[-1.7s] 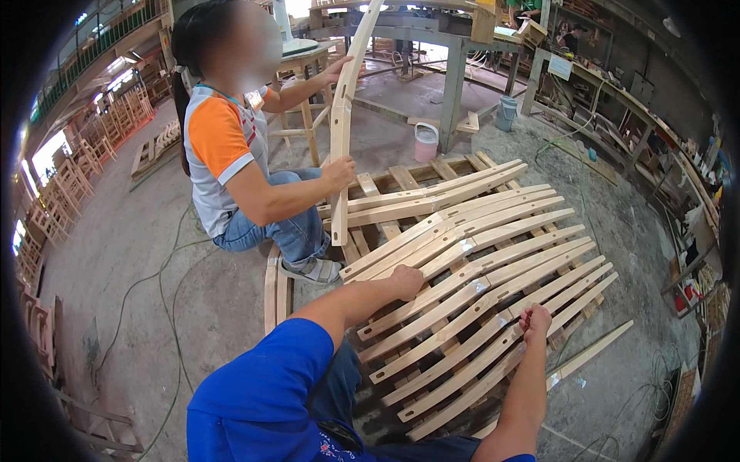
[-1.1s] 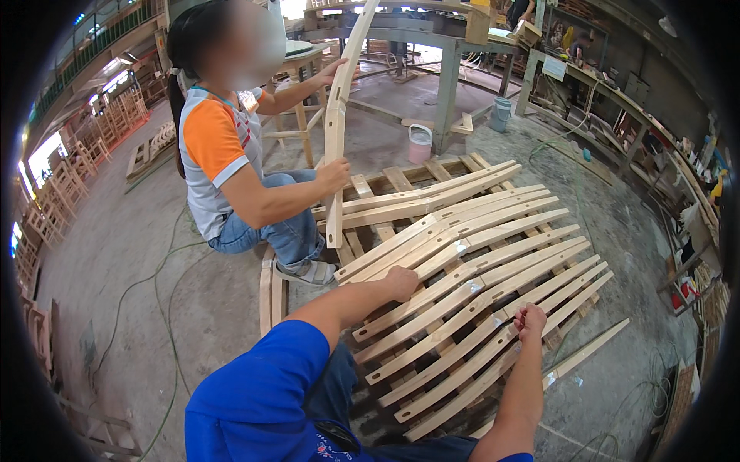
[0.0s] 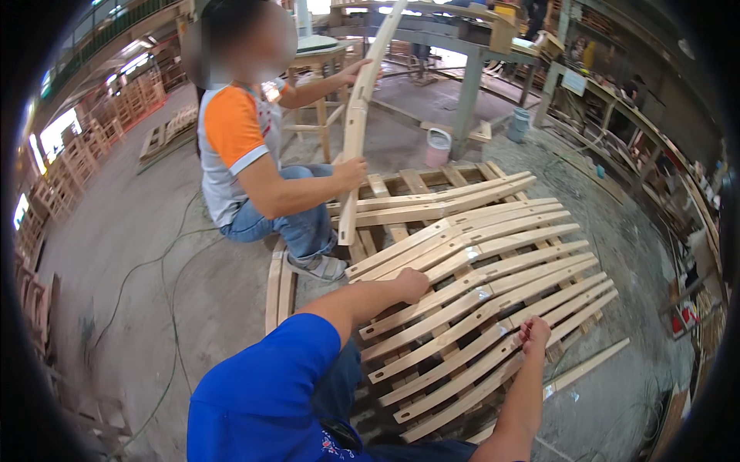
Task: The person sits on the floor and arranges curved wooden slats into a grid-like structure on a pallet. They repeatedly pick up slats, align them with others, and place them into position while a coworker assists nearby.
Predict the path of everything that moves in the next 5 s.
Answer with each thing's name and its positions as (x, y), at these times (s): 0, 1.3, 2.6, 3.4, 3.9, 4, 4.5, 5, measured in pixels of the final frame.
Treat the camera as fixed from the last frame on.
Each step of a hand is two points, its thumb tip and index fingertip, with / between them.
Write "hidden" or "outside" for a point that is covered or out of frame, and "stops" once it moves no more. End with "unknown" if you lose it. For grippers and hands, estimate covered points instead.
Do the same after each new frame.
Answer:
left hand: (414, 295)/(414, 290) (420, 292)/(420, 289) (558, 201)/(551, 187) (449, 81)/(458, 75) (458, 85)/(466, 81) (461, 87)/(469, 84) (469, 90)/(474, 89) (478, 93)/(482, 93)

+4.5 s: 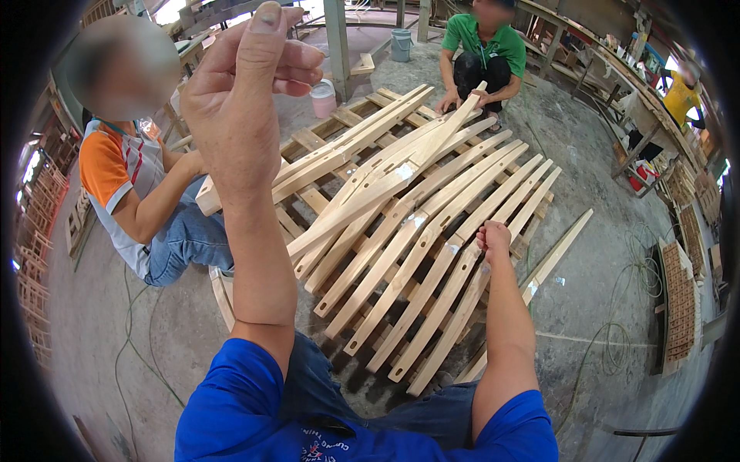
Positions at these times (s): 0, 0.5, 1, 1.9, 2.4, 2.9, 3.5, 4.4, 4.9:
left hand: (261, 22)/(283, 20) (269, 19)/(291, 19) (277, 21)/(298, 19) (307, 15)/(328, 22) (307, 16)/(330, 24) unknown

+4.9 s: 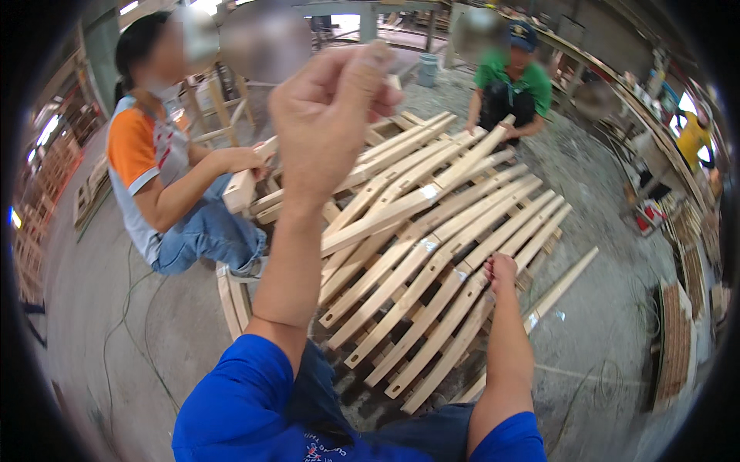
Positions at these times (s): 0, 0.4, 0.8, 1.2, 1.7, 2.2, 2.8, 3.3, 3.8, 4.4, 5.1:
left hand: (382, 54)/(391, 60) (380, 52)/(389, 56) (381, 52)/(386, 55) (383, 51)/(389, 55) (383, 52)/(388, 54) (379, 54)/(383, 53) (381, 53)/(383, 56) (379, 55)/(384, 57) (386, 58)/(391, 60) (386, 60)/(395, 60) (402, 60)/(409, 65)

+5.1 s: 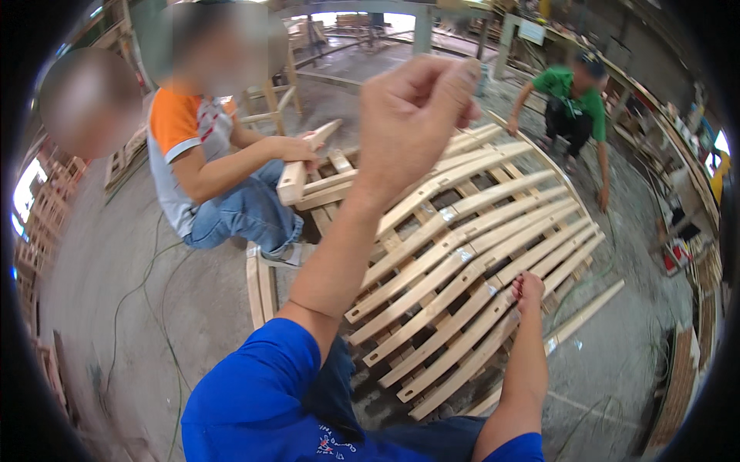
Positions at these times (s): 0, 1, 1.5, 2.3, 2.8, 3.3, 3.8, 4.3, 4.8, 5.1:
curved wooden slat with slots and tape: (510, 320) (510, 320) (510, 320) (510, 320) (510, 320) (520, 311) (539, 324) (549, 332) (570, 338) (578, 373)
left hand: (470, 70)/(473, 75) (453, 70)/(462, 73) (473, 83)/(476, 81) (463, 83)/(461, 76) (488, 102)/(482, 98) (500, 134)/(496, 129) (519, 149)/(517, 145) (537, 274)/(534, 256) (487, 388)/(494, 365) (487, 419)/(496, 405)
right hand: (523, 269)/(522, 273) (517, 268)/(515, 270) (518, 269)/(516, 271) (541, 298)/(539, 299) (533, 292)/(535, 300) (529, 291)/(535, 300) (558, 301)/(553, 304) (574, 311)/(568, 304) (594, 319)/(588, 308) (599, 361)/(593, 350)

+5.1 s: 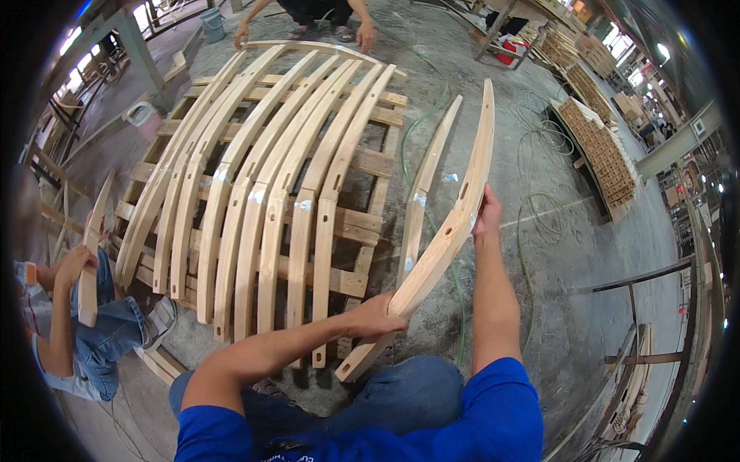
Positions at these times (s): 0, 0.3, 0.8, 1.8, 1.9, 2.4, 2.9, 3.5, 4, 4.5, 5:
curved wooden slat with slots and tape: (462, 216) (467, 231) (482, 227) stops
curved wooden slat with two tape patches: (419, 196) (419, 196) (419, 196) (419, 196) (416, 200) (451, 195) stops
curved wooden slat with slots: (327, 201) (327, 201) (327, 201) (327, 201) (327, 201) (327, 201) (327, 201) (328, 204) (327, 221) (321, 225) (322, 206)
curved wooden slat with tape patch: (304, 201) (304, 201) (304, 201) (304, 201) (304, 201) (304, 201) (304, 201) (304, 201) (303, 201) (307, 200) (318, 191)
left hand: (405, 325)/(407, 300) (402, 322)/(401, 300) (429, 308)/(427, 287) (364, 245)/(359, 229) (349, 226)/(346, 210) (299, 193)/(295, 177) (259, 169)/(254, 159) (291, 242)/(284, 232) (313, 268)/(292, 255) (311, 265)/(292, 255) (303, 236)/(321, 244)
right hand: (484, 183)/(470, 176) (483, 213)/(472, 206) (489, 245)/(478, 238) (435, 332)/(452, 329) (390, 318)/(405, 313) (453, 299)/(466, 296) (450, 286)/(465, 278) (322, 267)/(344, 246) (333, 293)/(354, 268) (328, 286)/(343, 261) (289, 290)/(286, 291)

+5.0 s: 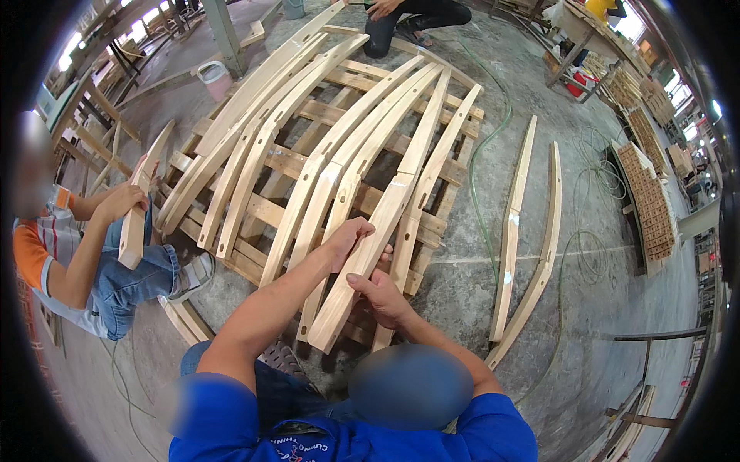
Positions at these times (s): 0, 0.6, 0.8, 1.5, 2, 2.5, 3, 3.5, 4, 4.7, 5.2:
curved wooden slat with slots: (416, 206) (416, 206) (416, 206) (416, 206) (416, 206) (416, 206) (405, 211) (381, 220) (387, 223) (383, 221) (378, 218)
curved wooden slat with tape patch: (400, 185) (423, 172) (469, 159) (544, 235) (541, 239) (535, 239) stops
curved wooden slat with slots and knot: (350, 180) (350, 180) (350, 180) (350, 180) (355, 190) (380, 203) stops
left hand: (374, 224)/(388, 236) (409, 243)/(403, 231) (452, 234)/(441, 229) (330, 242)/(314, 239) (349, 258)/(329, 241) (366, 273)/(349, 258) (373, 271)/(356, 255) (367, 261)/(349, 244) (316, 241)/(300, 227) (322, 242)/(306, 221) (320, 244)/(309, 220)
right hand: (351, 275)/(345, 275) (367, 280)/(364, 269) (419, 259)/(425, 251) (522, 295)/(524, 290) (514, 300)/(521, 298) (444, 298)/(451, 289) (391, 284)/(394, 285) (390, 287)/(390, 286) (397, 289)/(399, 286) stops

